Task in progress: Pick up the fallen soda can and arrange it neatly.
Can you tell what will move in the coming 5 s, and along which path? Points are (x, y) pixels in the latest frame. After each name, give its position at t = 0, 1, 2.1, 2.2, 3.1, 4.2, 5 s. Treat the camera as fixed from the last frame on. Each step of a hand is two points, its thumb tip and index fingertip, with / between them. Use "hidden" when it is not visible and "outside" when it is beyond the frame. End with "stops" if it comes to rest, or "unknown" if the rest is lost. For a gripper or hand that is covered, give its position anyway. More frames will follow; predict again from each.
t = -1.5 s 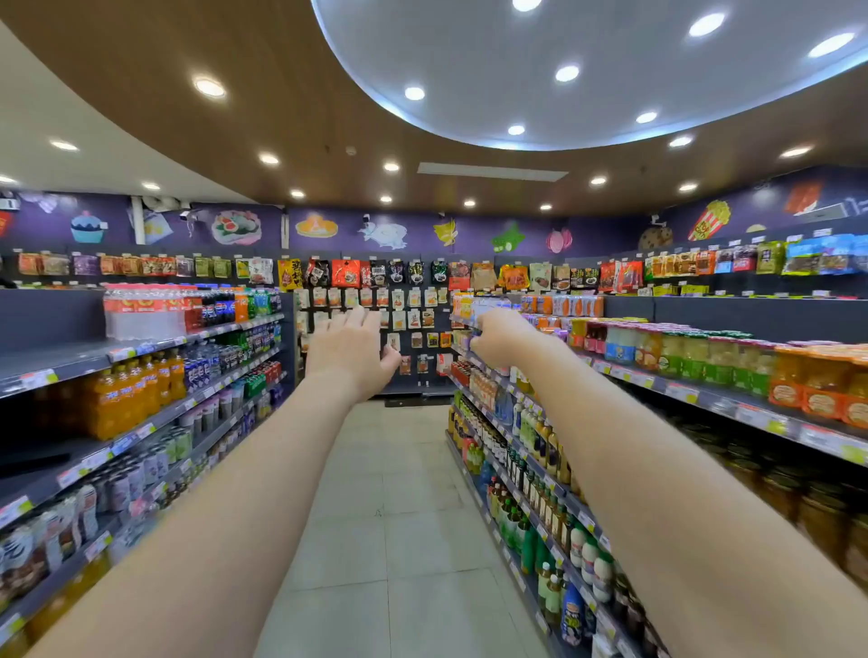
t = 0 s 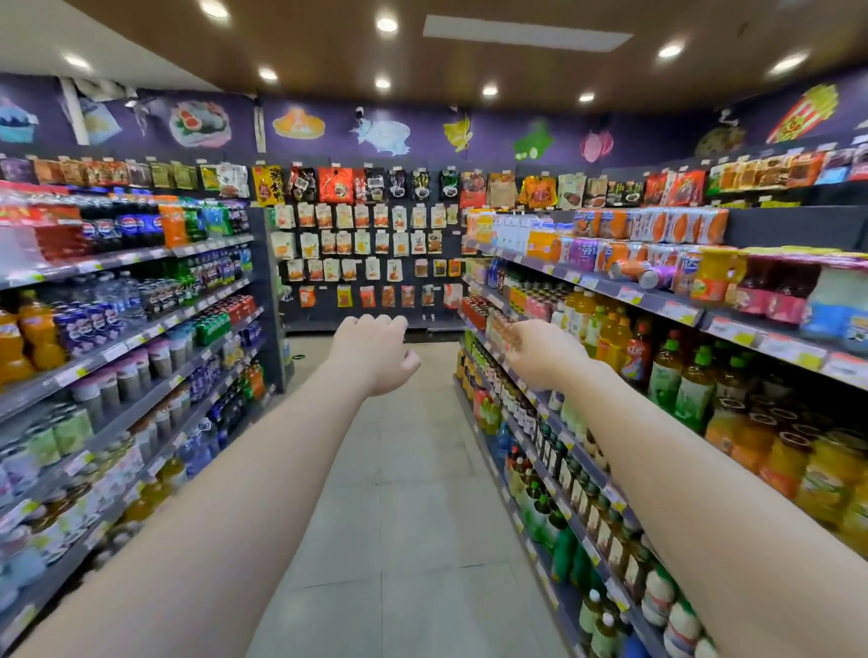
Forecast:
purple Fanta can: hidden (658, 278) (658, 278) (658, 278) (658, 278) (629, 268) (610, 256)
left hand: (413, 347)/(397, 331) (489, 258)/(481, 257) (532, 248)/(536, 243) (534, 245)/(538, 239) (566, 239)/(578, 231) (603, 251)/(619, 242) (605, 235)/(617, 225)
right hand: (514, 351)/(513, 331) (539, 258)/(544, 257) (564, 242)/(574, 234) (564, 243)/(576, 233) (574, 238)/(597, 231) (627, 279)/(650, 276) (636, 253)/(660, 241)

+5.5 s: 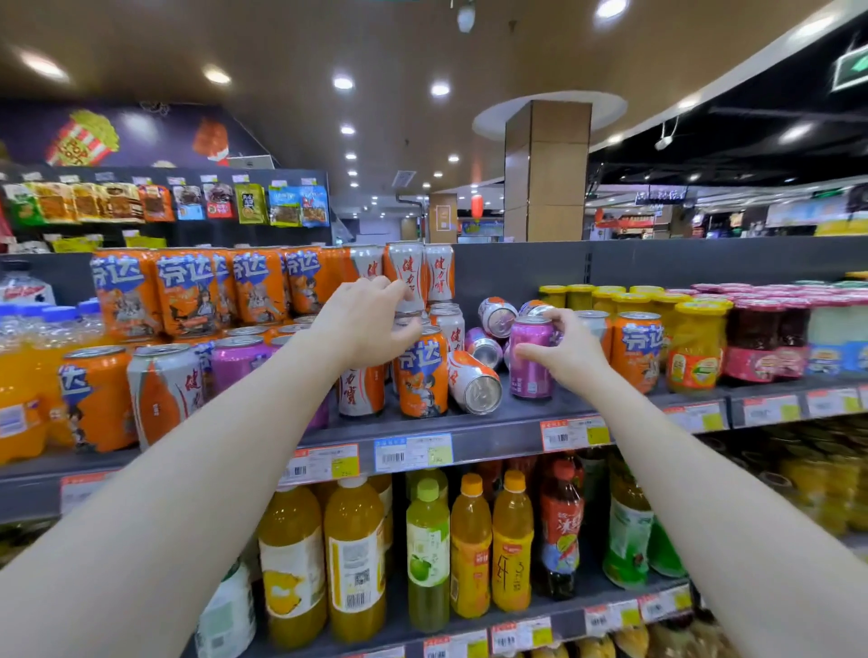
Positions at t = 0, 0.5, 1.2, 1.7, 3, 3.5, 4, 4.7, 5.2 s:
purple Fanta can: (532, 358) (538, 340) (538, 340) (538, 340) (526, 359) (509, 364) (500, 367) stops
white and orange soda can: (471, 381) (471, 379) (482, 366) (472, 370) (454, 375) stops
orange Fanta can: (536, 311) (536, 311) (536, 311) (536, 311) (536, 311) (542, 324) (536, 296) (561, 309) (550, 352)
left hand: (419, 318)/(408, 294) (448, 319)/(442, 300) (469, 345)/(465, 314) (479, 333)/(466, 323) (544, 339)/(519, 319) (541, 338)/(520, 319) (529, 303)/(500, 284) (573, 316)/(572, 271) (562, 346)/(554, 310)
right hand: (515, 349)/(540, 316) (447, 410)/(495, 374) (467, 343)/(495, 316) (475, 358)/(491, 329) (525, 306)/(549, 306) (527, 316)/(544, 325) (527, 299)/(540, 289) (563, 316)/(564, 296) (551, 350)/(547, 325)

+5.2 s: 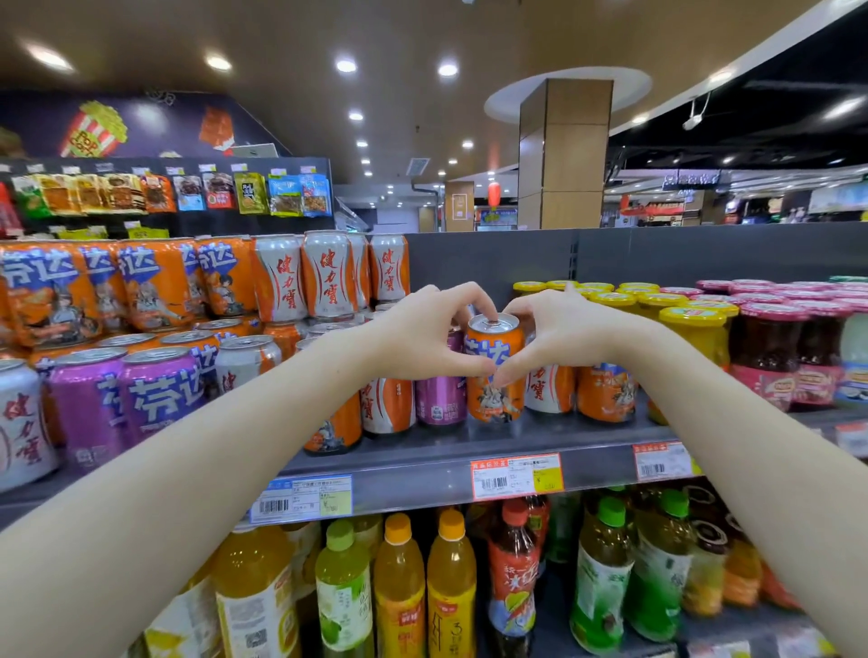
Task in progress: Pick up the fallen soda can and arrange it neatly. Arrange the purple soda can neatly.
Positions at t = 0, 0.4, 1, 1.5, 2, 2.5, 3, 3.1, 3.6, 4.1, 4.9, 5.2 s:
white and orange soda can: (454, 315) (454, 315) (454, 315) (455, 325) (451, 300) (451, 261) (439, 287) (439, 285) (437, 350) (431, 392) stops
left hand: (499, 365)/(496, 317) (498, 372)/(491, 324) (434, 293)/(434, 276) (439, 293)/(444, 274) (428, 307)/(437, 265) (461, 269)/(447, 222) (447, 291)/(442, 238) (447, 286)/(440, 235) (453, 352)/(441, 292) (452, 395)/(436, 335) (457, 296)/(462, 285) (482, 316)/(486, 299)
right hand: (488, 369)/(493, 334) (496, 380)/(489, 341) (478, 303)/(465, 286) (476, 337)/(435, 306) (457, 322)/(444, 287) (440, 244)/(448, 246) (430, 258)/(436, 268) (432, 253)/(437, 264) (431, 325)/(431, 314) (435, 365)/(432, 342) (500, 337)/(500, 320) (502, 347)/(502, 321)

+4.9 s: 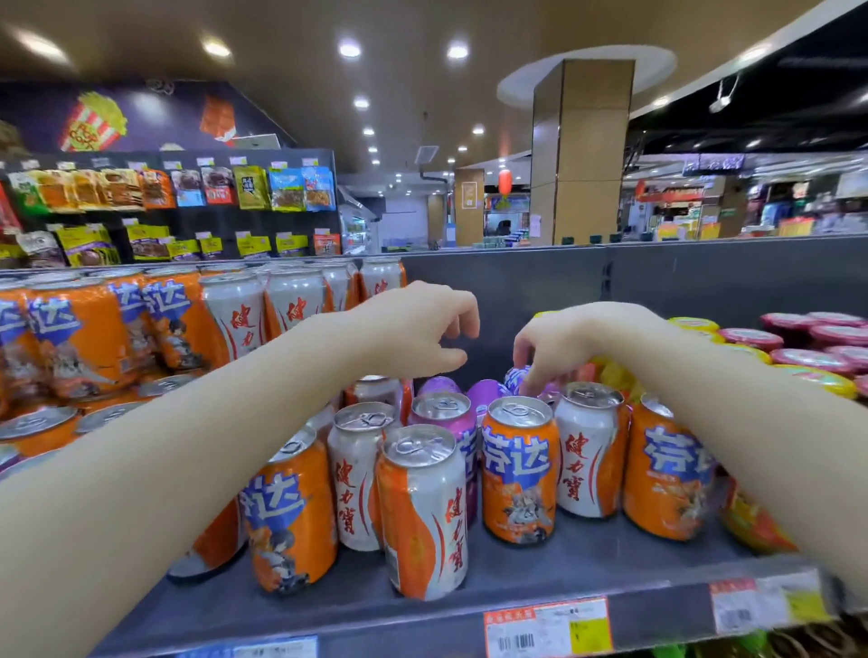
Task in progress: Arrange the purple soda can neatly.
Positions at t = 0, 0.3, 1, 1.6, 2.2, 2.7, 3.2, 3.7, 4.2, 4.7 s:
purple Fanta can: (523, 383) (523, 383) (517, 382) (523, 367) (525, 360) (479, 288) (459, 333) (451, 329) (443, 315) (479, 356)
purple Fanta can: (487, 395) (487, 395) (487, 395) (487, 395) (487, 395) (487, 395) (487, 395) (489, 395) (495, 374) (530, 368)
left hand: (465, 354)/(472, 338) (497, 378)/(502, 351) (498, 373)/(496, 351) (482, 364)/(482, 335) (488, 361)/(479, 337) (480, 252)/(474, 300) (486, 334)/(449, 293) (481, 324)/(439, 289) (464, 304)/(428, 292) (499, 355)/(473, 316)
right hand: (519, 396)/(518, 368) (522, 408)/(520, 366) (524, 404)/(547, 392) (514, 373)/(506, 318) (513, 354)/(516, 324) (478, 319)/(499, 269) (492, 386)/(510, 384) (467, 405)/(487, 403) (487, 394)/(500, 373) (519, 398)/(522, 338)

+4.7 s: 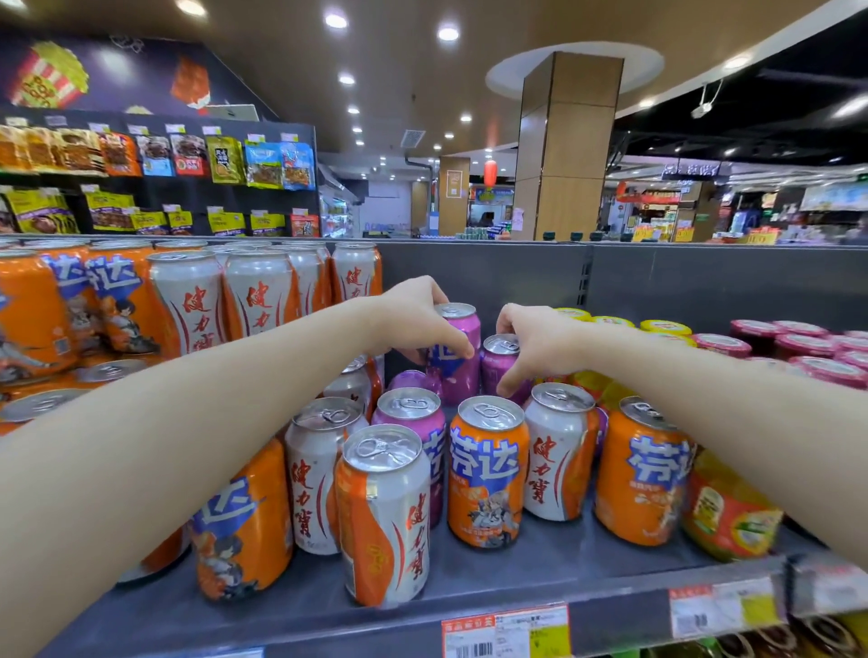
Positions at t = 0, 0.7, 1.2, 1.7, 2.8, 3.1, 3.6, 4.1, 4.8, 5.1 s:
purple Fanta can: (453, 351) (459, 377) (466, 373) (472, 372) stops
purple Fanta can: (505, 368) (539, 380) stops
purple Fanta can: (414, 381) (414, 381) (424, 382) (432, 385) (417, 366) (411, 370) (411, 370) (411, 370) (411, 370) hidden
purple Fanta can: hidden hidden hidden hidden (588, 422) (586, 409) (582, 388) (578, 366) (523, 338) (452, 353)
left hand: (474, 352)/(449, 310) (410, 350)/(437, 334) (443, 405)/(415, 379) (448, 417)/(428, 373) (448, 377)/(440, 318) (510, 352)/(516, 312) (520, 354)/(524, 324) (526, 342)/(520, 313) (538, 356)/(517, 284) (476, 371)/(440, 308)
right hand: (492, 396)/(498, 335) (464, 375)/(469, 321) (458, 388)/(470, 358) (466, 391)/(470, 355) (556, 386)/(560, 375) (570, 410)/(557, 395) (571, 419)/(558, 403) (570, 386)/(549, 344) (514, 338)/(501, 244) (480, 340)/(480, 276)

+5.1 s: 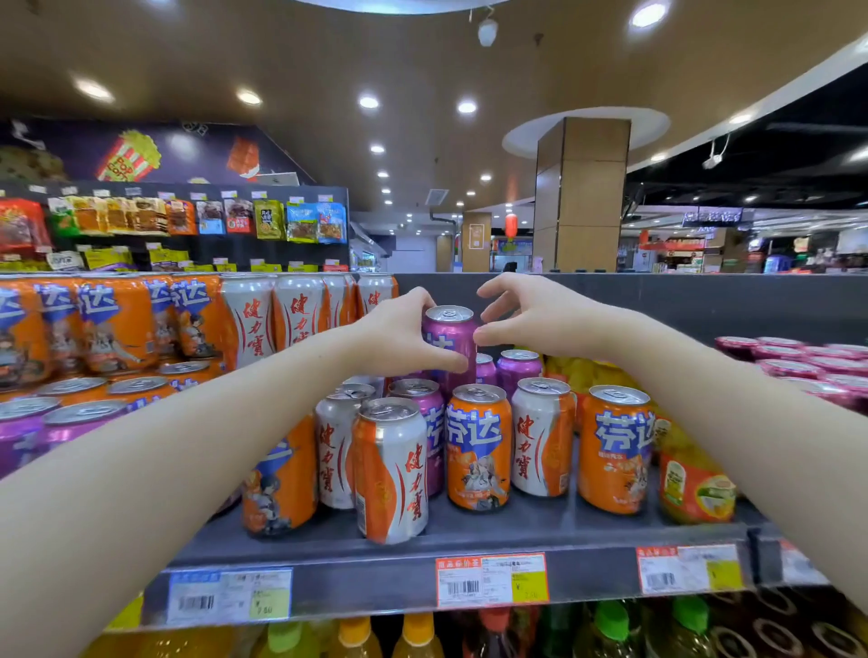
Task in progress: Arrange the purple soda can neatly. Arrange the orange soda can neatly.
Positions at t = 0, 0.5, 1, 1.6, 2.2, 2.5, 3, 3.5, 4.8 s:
orange Fanta can: (479, 448) (479, 448) (479, 448) (470, 388) (172, 339) (45, 363) (87, 349) (116, 343) (86, 373)
purple Fanta can: (449, 347) (420, 359) (444, 377) hidden hidden hidden hidden hidden hidden
purple Fanta can: hidden hidden hidden (90, 485) (90, 485) (90, 485) (90, 485) (101, 477) outside
left hand: (469, 362)/(442, 316) (442, 375)/(423, 324) (463, 381)/(433, 366) (383, 319)/(383, 314) (182, 337)/(174, 294) (27, 379)/(48, 307) (78, 469)/(95, 395) (113, 470)/(126, 388) outside
right hand: (470, 335)/(473, 290) (465, 439)/(466, 407) (468, 440)/(458, 392) (452, 376)/(458, 336) (108, 304)/(163, 289) outside/(35, 305) (21, 322)/(80, 287) (39, 318)/(115, 273) (2, 345)/(98, 288)

